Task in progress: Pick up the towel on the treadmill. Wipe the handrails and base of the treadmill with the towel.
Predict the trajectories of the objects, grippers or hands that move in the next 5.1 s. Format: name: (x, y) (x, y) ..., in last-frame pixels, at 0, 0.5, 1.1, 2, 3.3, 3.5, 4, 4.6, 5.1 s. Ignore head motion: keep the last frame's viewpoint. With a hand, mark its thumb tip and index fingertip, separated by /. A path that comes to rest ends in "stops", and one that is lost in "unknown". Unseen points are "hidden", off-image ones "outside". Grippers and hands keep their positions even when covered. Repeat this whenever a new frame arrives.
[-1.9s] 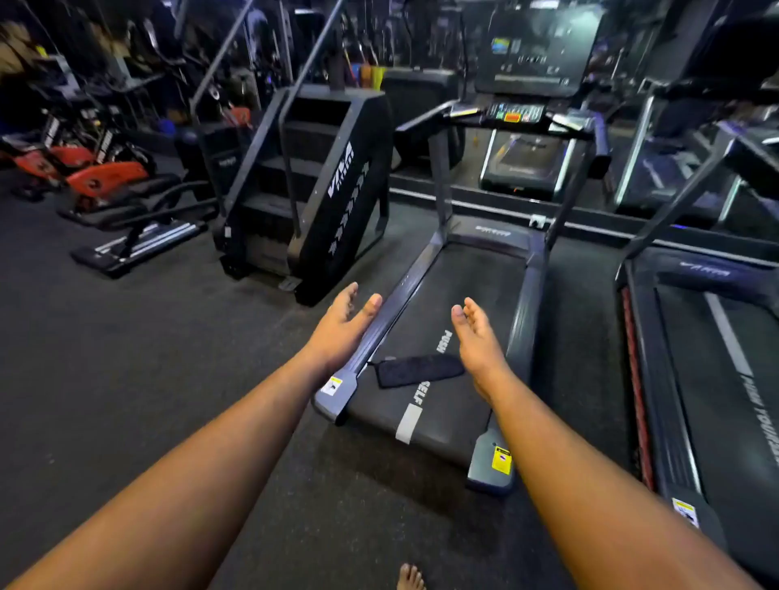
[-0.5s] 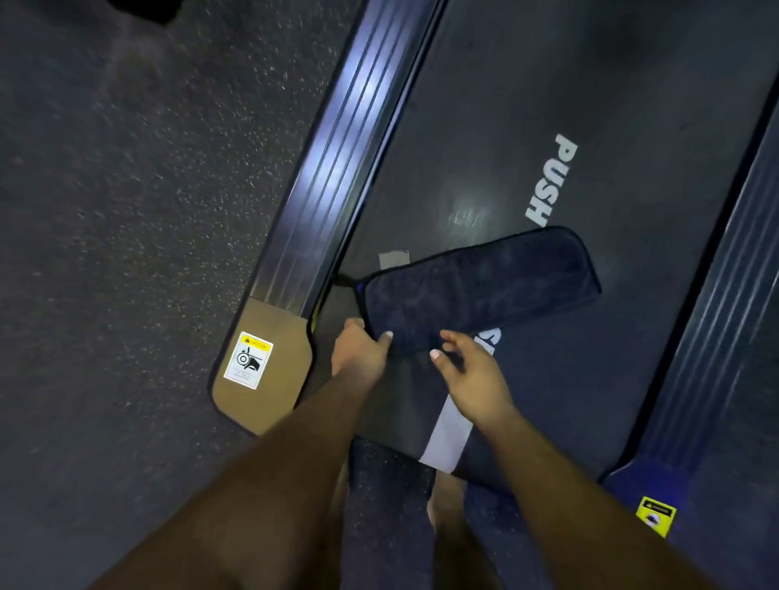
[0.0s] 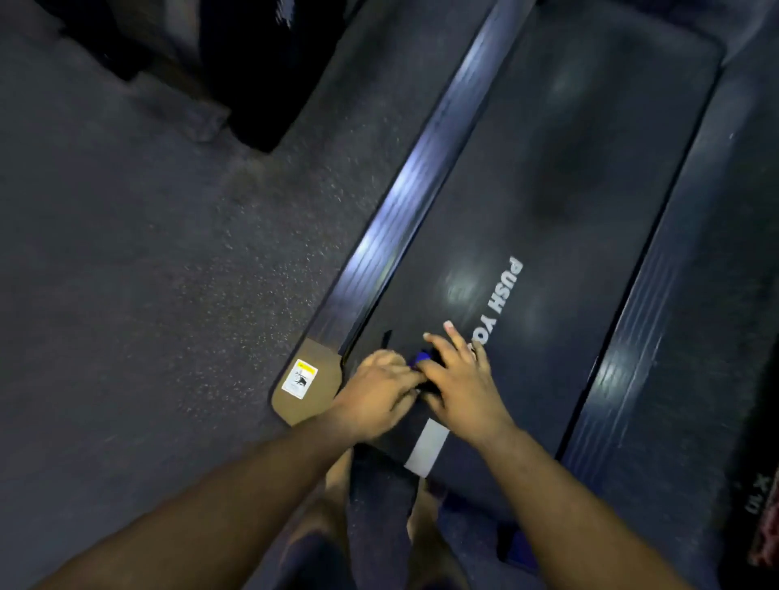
blue and black microfiber towel: (422, 367) (283, 477) outside outside outside outside outside outside outside
left hand: (413, 392)/(421, 384) (16, 548)/(10, 567) unknown
right hand: (426, 396)/(420, 372) (284, 482)/(379, 483) unknown

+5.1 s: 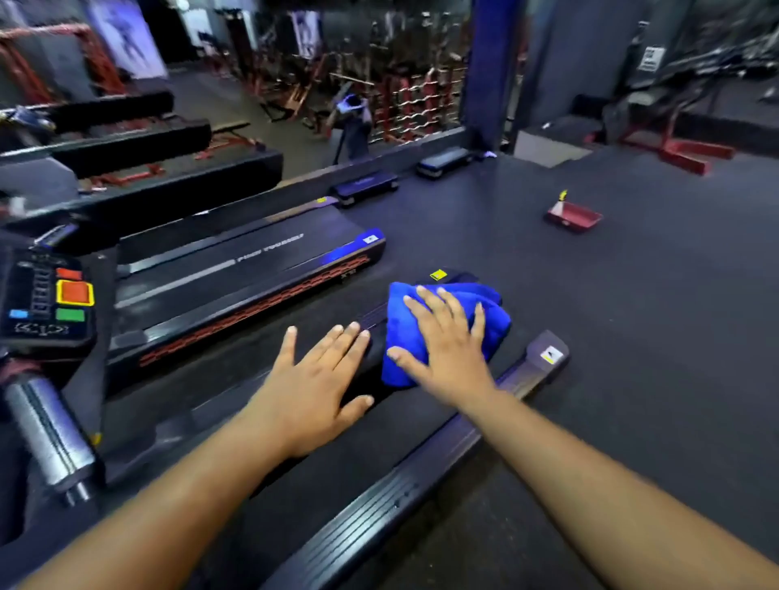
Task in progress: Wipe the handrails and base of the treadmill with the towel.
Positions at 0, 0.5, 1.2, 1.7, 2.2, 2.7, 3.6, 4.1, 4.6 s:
blue and black microfiber towel: (441, 331) (443, 319) (384, 358) (432, 341) (403, 355) (353, 375) (228, 478) (317, 417) (246, 451)
left hand: (369, 394)/(364, 328) (362, 409)/(354, 327) (344, 415)/(363, 339) (353, 415)/(363, 335) (356, 405)/(352, 320) (183, 517)/(197, 387) (95, 549)/(146, 400) (132, 528)/(172, 402) (112, 521)/(155, 386)
right hand: (393, 350)/(406, 303) (404, 309)/(407, 293) (356, 356)/(424, 343) (418, 345)/(453, 342) (372, 329)/(391, 299) (321, 352)/(349, 327) (217, 479)/(263, 441) (281, 414)/(350, 409) (185, 437)/(220, 391)

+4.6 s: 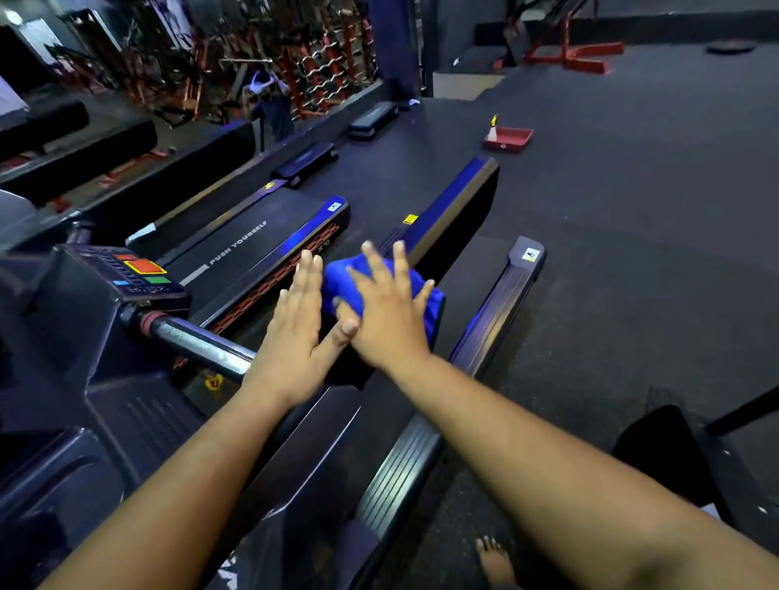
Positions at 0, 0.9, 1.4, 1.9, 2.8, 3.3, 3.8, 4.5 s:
blue and black microfiber towel: (383, 304) (413, 255) (449, 219) (468, 199) (449, 223) (453, 234) (438, 225) (367, 321)
left hand: (353, 320)/(314, 259) (389, 332)/(352, 265) (448, 277)/(416, 223) (448, 278)/(418, 219) (449, 277)/(416, 222) (451, 272)/(418, 224) (438, 275)/(395, 222) (338, 395)/(265, 324)
right hand: (337, 305)/(344, 271) (385, 252)/(383, 232) (435, 214)/(458, 188) (454, 192)/(484, 175) (426, 214)/(424, 192) (457, 217)/(482, 208) (431, 216)/(454, 186) (331, 332)/(326, 301)

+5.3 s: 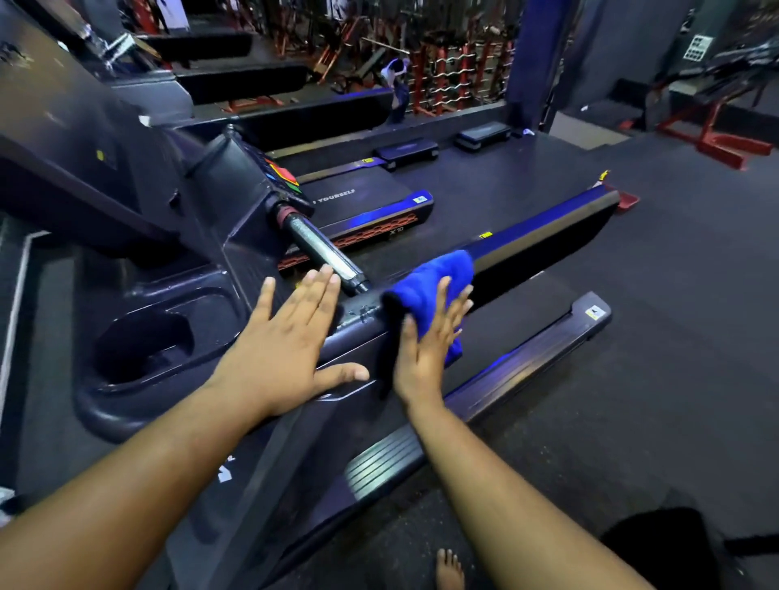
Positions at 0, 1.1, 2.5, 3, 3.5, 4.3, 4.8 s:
blue and black microfiber towel: (428, 299) (225, 370) (139, 388) (139, 390) (142, 383) (194, 336) (217, 336)
left hand: (365, 369)/(329, 277) (119, 394)/(85, 316) outside/(85, 283) outside/(99, 283) outside/(103, 285) (56, 326)/(106, 286) outside/(95, 283)
right hand: (399, 312)/(435, 282) (154, 430)/(140, 356) (43, 391)/(119, 364) (61, 403)/(122, 384) (65, 384)/(124, 373) (144, 349)/(160, 312) (173, 332)/(198, 291)

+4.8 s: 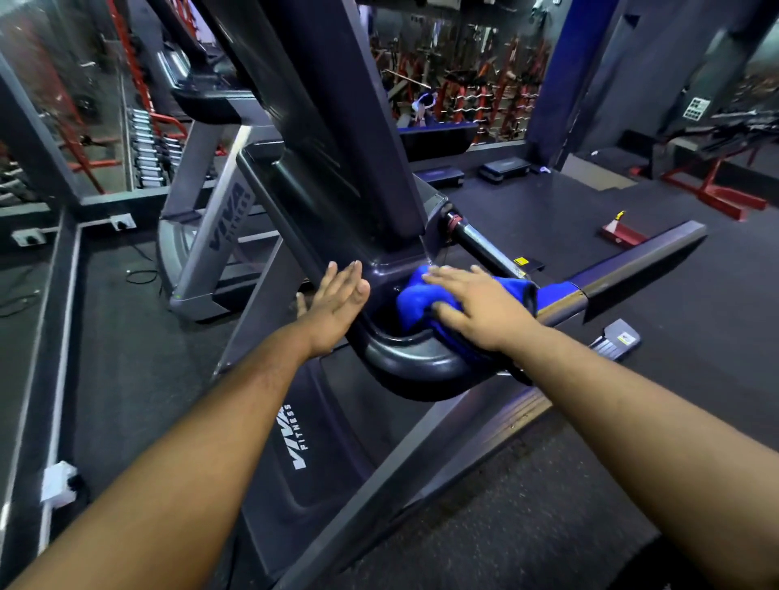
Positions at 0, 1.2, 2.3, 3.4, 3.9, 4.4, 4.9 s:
blue and black microfiber towel: (460, 307) (440, 299) (443, 301) (442, 312) (410, 326) (435, 306) (454, 285)
right hand: (437, 300)/(432, 272) (353, 312)/(391, 333) (416, 304)/(417, 272) (419, 314)/(426, 299) (360, 307)/(381, 300) (411, 295)/(409, 263) (443, 289)/(444, 253)

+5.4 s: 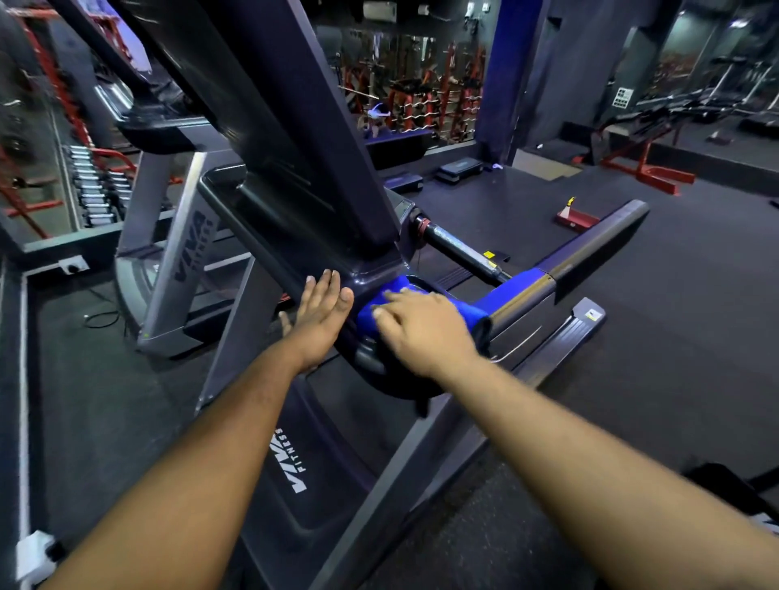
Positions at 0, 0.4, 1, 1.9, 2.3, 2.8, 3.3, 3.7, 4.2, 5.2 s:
blue and black microfiber towel: (421, 321) (450, 312) (422, 276) (509, 296) (543, 273) (520, 277) (471, 263) (456, 255) (439, 245) (445, 248)
left hand: (352, 288)/(339, 270) (382, 312)/(350, 271) (458, 331)/(413, 276) (490, 330)/(442, 272) (518, 324)/(468, 267) (516, 314)/(461, 268) (504, 292)/(447, 258) stops
right hand: (375, 321)/(371, 311) (436, 329)/(437, 297) (414, 280)/(413, 256) (487, 303)/(484, 281) (526, 283)/(522, 262) (504, 280)/(502, 254) (459, 275)/(463, 231) (464, 287)/(456, 223) (446, 269)/(435, 221) (452, 268)/(441, 230)

